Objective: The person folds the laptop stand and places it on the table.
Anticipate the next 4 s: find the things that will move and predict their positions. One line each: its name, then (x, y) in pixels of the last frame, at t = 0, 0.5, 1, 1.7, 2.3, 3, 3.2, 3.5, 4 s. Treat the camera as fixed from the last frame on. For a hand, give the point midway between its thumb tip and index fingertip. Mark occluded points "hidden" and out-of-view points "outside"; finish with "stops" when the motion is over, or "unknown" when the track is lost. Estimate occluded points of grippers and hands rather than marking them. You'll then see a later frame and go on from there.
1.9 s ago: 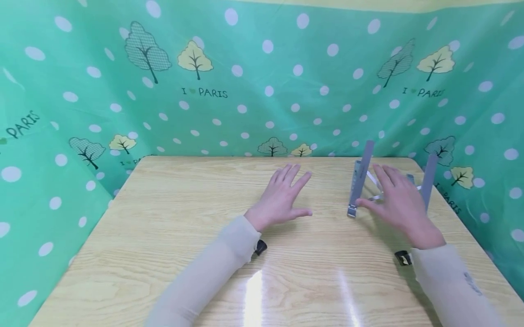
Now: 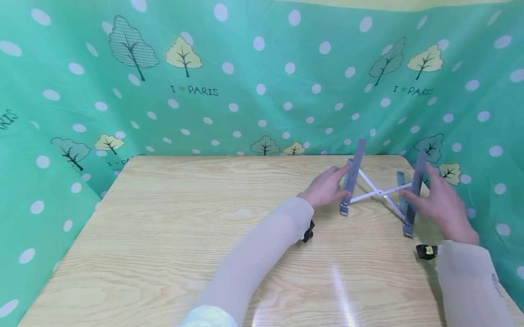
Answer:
gray folding laptop stand: (380, 192) (380, 192) (380, 192) (377, 192) (370, 193) (360, 193) (358, 194) (353, 195) (345, 194)
left hand: (351, 180) (352, 182) (352, 181) (348, 181) (341, 181) (331, 182) (327, 183) (323, 183) (315, 185)
right hand: (416, 177) (419, 180) (416, 185) (416, 183) (406, 182) (396, 183) (393, 183) (388, 183) (380, 182)

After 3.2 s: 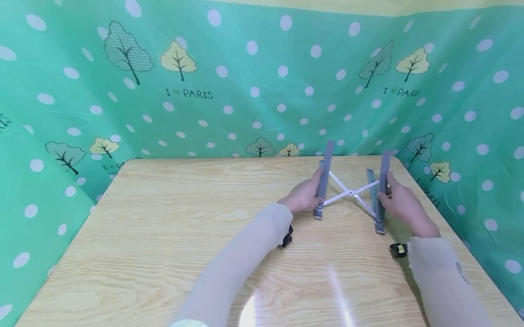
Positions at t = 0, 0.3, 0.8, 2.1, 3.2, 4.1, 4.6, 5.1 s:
gray folding laptop stand: (350, 193) (345, 193) (338, 193) (328, 193) (305, 195) (293, 196) (286, 195) (281, 195)
left hand: (321, 183) (317, 183) (309, 184) (299, 178) (273, 181) (262, 183) (254, 184) (247, 185)
right hand: (384, 181) (380, 182) (372, 181) (362, 182) (334, 181) (323, 180) (315, 179) (308, 179)

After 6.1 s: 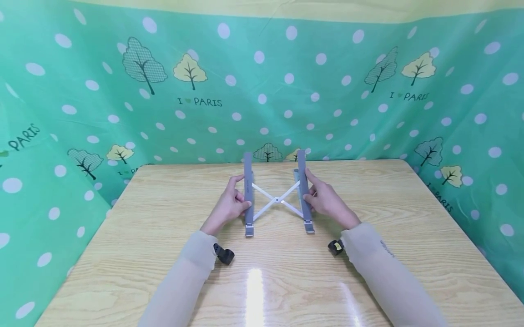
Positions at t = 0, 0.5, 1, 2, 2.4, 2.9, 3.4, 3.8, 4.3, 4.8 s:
right hand: (303, 182) (300, 183) (301, 182) (300, 183) (300, 183) (300, 183) (293, 185) (294, 184) (292, 186) (286, 190)

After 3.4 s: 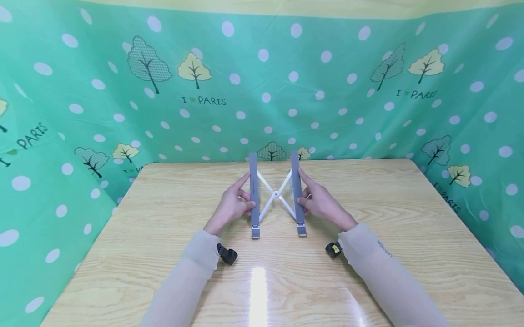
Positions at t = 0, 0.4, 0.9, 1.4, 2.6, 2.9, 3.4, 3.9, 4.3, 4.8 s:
left hand: (248, 189) (248, 188) (250, 189) (256, 192) (268, 197) (267, 197) (267, 197) (268, 196) (270, 195) (268, 219)
right hand: (297, 185) (298, 183) (296, 185) (290, 189) (282, 194) (282, 193) (283, 194) (285, 193) (286, 193) (291, 177)

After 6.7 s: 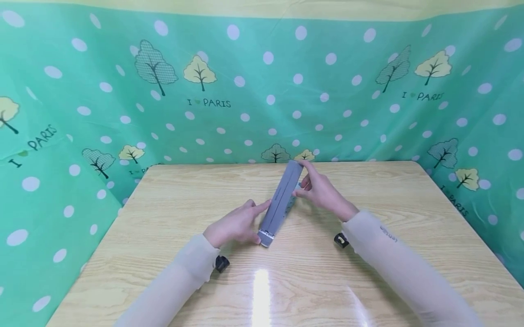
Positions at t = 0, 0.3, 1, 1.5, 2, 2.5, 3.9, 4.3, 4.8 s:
left hand: (262, 222) (261, 221) (258, 217) (259, 221) (259, 225) (253, 221) (240, 216) (239, 218) (239, 209)
right hand: (293, 177) (294, 177) (298, 180) (299, 172) (298, 173) (300, 177) (305, 180) (306, 181) (307, 189)

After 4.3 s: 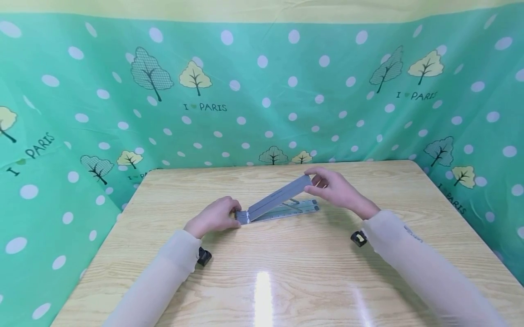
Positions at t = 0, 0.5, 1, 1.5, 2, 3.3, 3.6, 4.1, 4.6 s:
gray folding laptop stand: (278, 202) (279, 202) (279, 203) (278, 205) (278, 206) (278, 209) (278, 212) (276, 216) (276, 219)
left hand: (237, 220) (237, 211) (237, 204) (240, 198) (240, 195) (247, 196) (251, 194) (257, 194) (259, 192)
right hand: (302, 182) (303, 190) (301, 198) (297, 205) (295, 206) (292, 210) (288, 214) (281, 220) (278, 223)

